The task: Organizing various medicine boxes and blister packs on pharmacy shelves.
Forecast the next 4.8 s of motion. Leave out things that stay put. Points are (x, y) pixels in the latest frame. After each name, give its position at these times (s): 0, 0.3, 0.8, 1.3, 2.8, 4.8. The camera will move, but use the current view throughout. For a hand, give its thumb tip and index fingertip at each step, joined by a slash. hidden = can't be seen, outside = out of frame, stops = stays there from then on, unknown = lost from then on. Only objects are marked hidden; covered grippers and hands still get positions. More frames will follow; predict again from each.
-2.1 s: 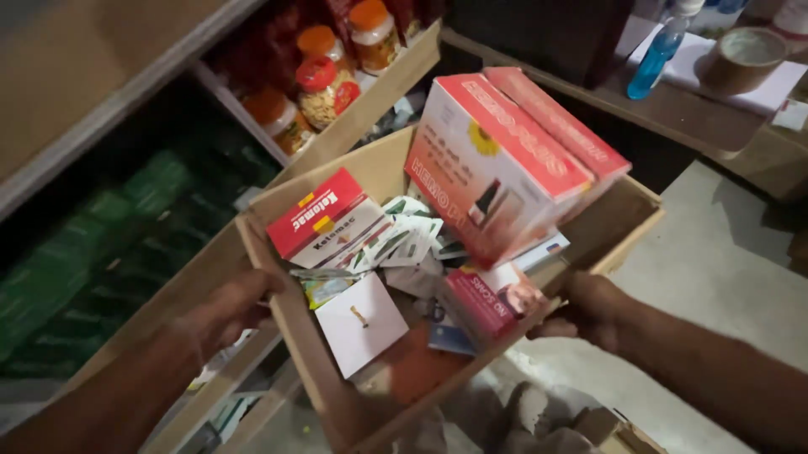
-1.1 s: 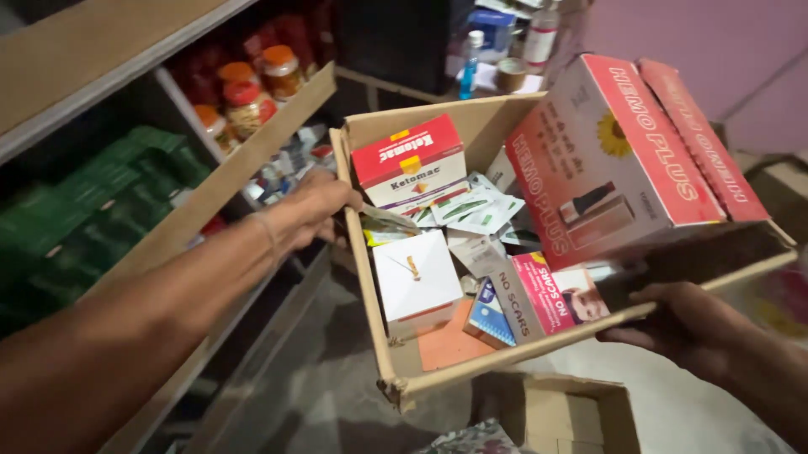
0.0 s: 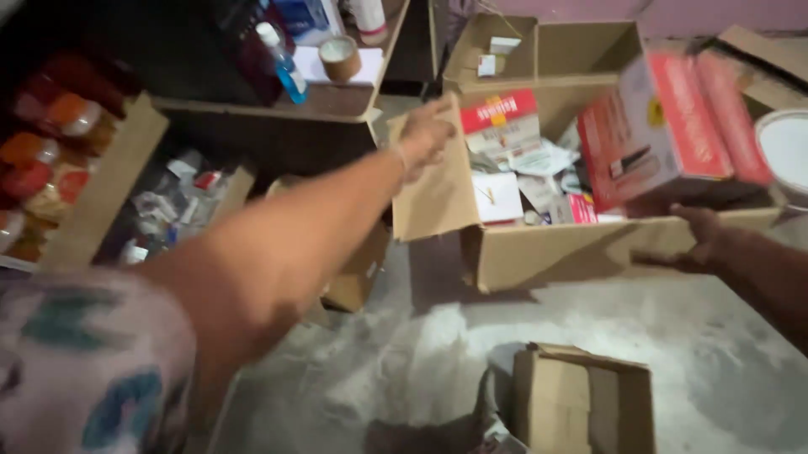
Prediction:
open cardboard carton of medicines: (600, 189) (656, 260) (656, 260) hidden hidden hidden
left hand: (451, 129)/(455, 102) (414, 30)/(415, 28) outside outside outside unknown
right hand: (668, 204)/(642, 221) (529, 49)/(510, 66) outside outside outside outside

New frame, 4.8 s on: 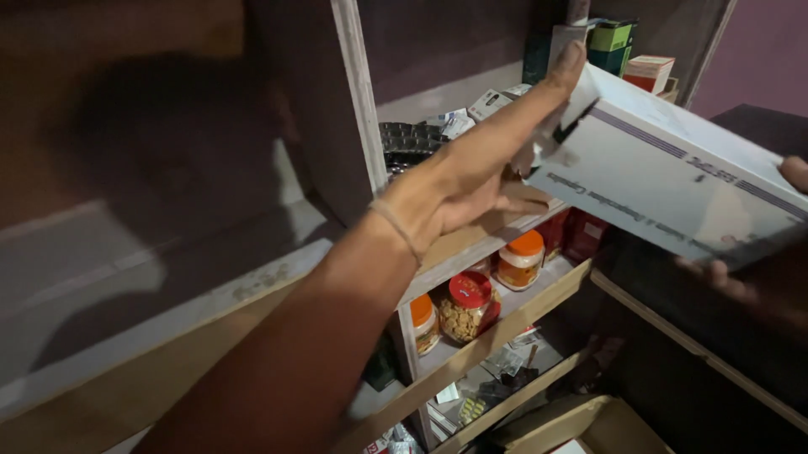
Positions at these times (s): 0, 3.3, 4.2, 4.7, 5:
light blue Cyra-D medicine box: (669, 177) (113, 267) outside outside outside
left hand: (559, 84)/(575, 79) outside outside outside outside

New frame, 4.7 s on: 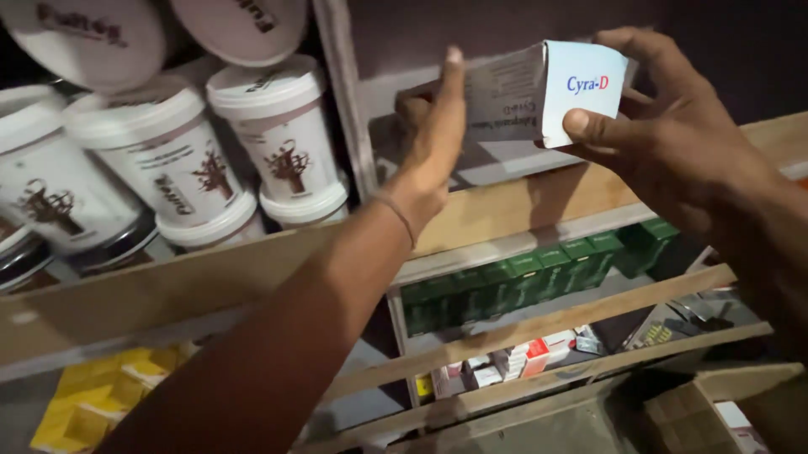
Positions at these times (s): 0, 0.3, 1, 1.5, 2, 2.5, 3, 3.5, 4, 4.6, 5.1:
light blue Cyra-D medicine box: (545, 98) (482, 118) (409, 150) (376, 143) (379, 143) (391, 167) stops
left hand: (450, 58)/(413, 90) (420, 93)/(405, 120) (410, 177)/(392, 119) (417, 197)/(424, 196) (436, 183)/(416, 197) (526, 127)/(522, 152) (764, 128)/(759, 168) outside outside outside outside
right hand: (570, 131)/(593, 47) (498, 137)/(509, 68) (424, 176)/(410, 129) (428, 185)/(407, 155) (440, 171)/(407, 164) (582, 133)/(561, 123) outside outside outside outside (759, 66)/(756, 63)

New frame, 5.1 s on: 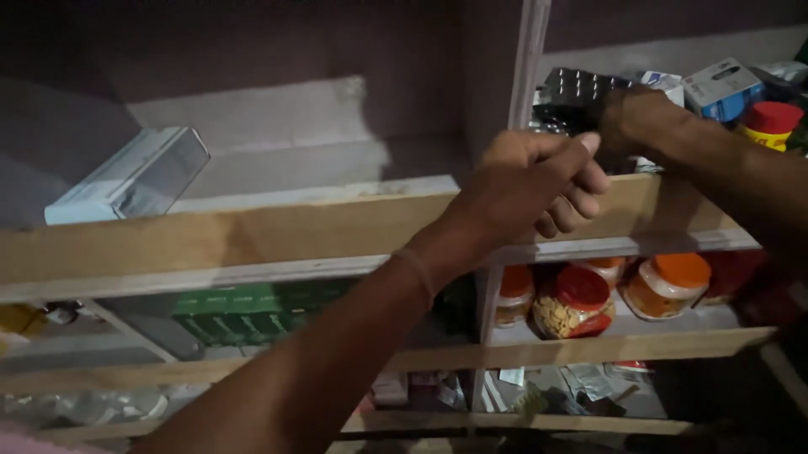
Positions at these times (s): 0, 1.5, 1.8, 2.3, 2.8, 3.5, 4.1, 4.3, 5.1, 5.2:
stack of silver blister packs with red labels: hidden (631, 127) (636, 130) (609, 135) (614, 130) (623, 135) (634, 163) (636, 152) (640, 137) (636, 137)
pair of silver blister strips with blue and red print: hidden (707, 96) (717, 100) (742, 90) (688, 114) (700, 122) (717, 160) (739, 149) stops
left hand: (595, 137)/(597, 188) (623, 99)/(663, 105) (644, 103)/(680, 114) (626, 111)/(660, 106) (673, 105)/(678, 120) (692, 139)/(689, 147) (633, 122)/(661, 122) (631, 120)/(681, 110) (664, 150)/(665, 131) (649, 150)/(643, 139)
right hand: (606, 137)/(613, 132) (724, 120)/(709, 141) (710, 127)/(696, 140) (775, 93)/(761, 124) (748, 115)/(723, 127) (745, 118)/(724, 141) (749, 169)/(728, 191) (762, 154)/(730, 168) (772, 145)/(756, 157) (771, 147)/(754, 167)

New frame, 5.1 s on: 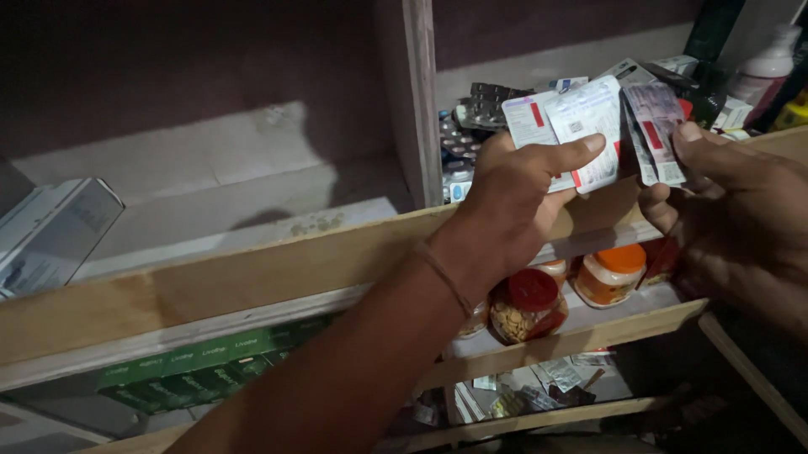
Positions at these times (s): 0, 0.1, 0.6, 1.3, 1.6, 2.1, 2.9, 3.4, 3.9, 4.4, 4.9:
stack of silver blister packs with red labels: (566, 130) (563, 131) (563, 155) (549, 171) (499, 180) (432, 160) (465, 163) (498, 144) (528, 151) (545, 171) (539, 184)
pair of silver blister strips with blue and red print: (656, 132) (656, 133) (696, 142) hidden hidden hidden hidden hidden hidden hidden hidden
silver blister strip of tablets: hidden hidden hidden hidden hidden hidden hidden (575, 58) (549, 123) (575, 153) (569, 169)
left hand: (590, 141)/(588, 122) (576, 143)/(569, 132) (564, 166)/(580, 155) (563, 172)/(580, 138) (516, 153)/(537, 141) (445, 133)/(464, 127) (460, 126)/(490, 126) (491, 106)/(526, 98) (516, 100)/(556, 102) (554, 138)/(579, 111) (541, 119)/(588, 144)
right hand: (683, 126)/(670, 138) (682, 127)/(670, 147) (724, 143)/(716, 165) (640, 173)/(618, 159) (657, 169)/(645, 165) (520, 138)/(522, 123) (519, 124)/(520, 104) (617, 127)/(617, 122) (614, 212)/(578, 169) (573, 206)/(540, 68) (571, 224)/(532, 113)

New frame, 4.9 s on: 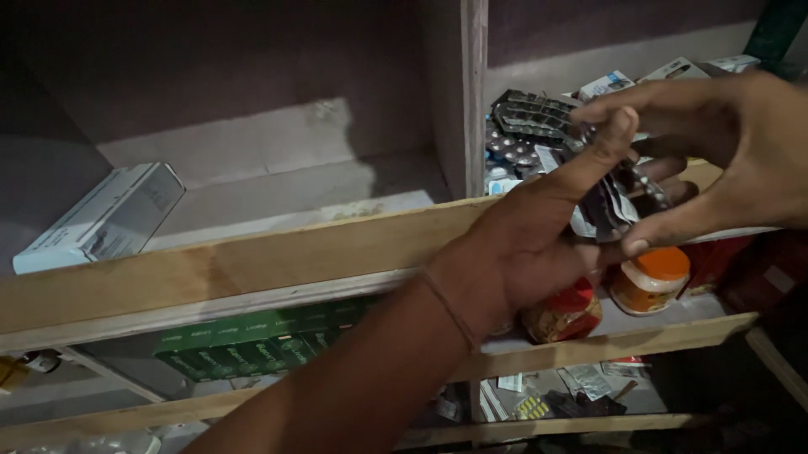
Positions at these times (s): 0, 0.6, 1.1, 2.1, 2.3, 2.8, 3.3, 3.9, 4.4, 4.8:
stack of silver blister packs with red labels: (600, 189) (516, 242) (270, 266) outside outside outside (42, 216) (30, 211) (25, 216) (32, 215)
silver blister strip of tablets: (635, 174) (546, 219) (287, 239) (157, 163) (99, 162) (46, 177) (158, 151) (88, 158) (107, 157) (118, 158)
left hand: (609, 118)/(658, 148) (505, 187)/(560, 195) (196, 221)/(313, 202) outside/(38, 178) outside/(6, 178) outside outside/(56, 174) (12, 176)/(32, 177) (8, 182)/(31, 185) (19, 181)/(43, 186)
right hand: (634, 233)/(595, 113) (554, 270)/(510, 155) (316, 296)/(268, 190) (178, 183)/(182, 154) (118, 186)/(129, 154) (41, 178)/(69, 187) (176, 152)/(183, 162) (97, 153)/(115, 160) (102, 154)/(131, 161) (112, 157)/(150, 159)

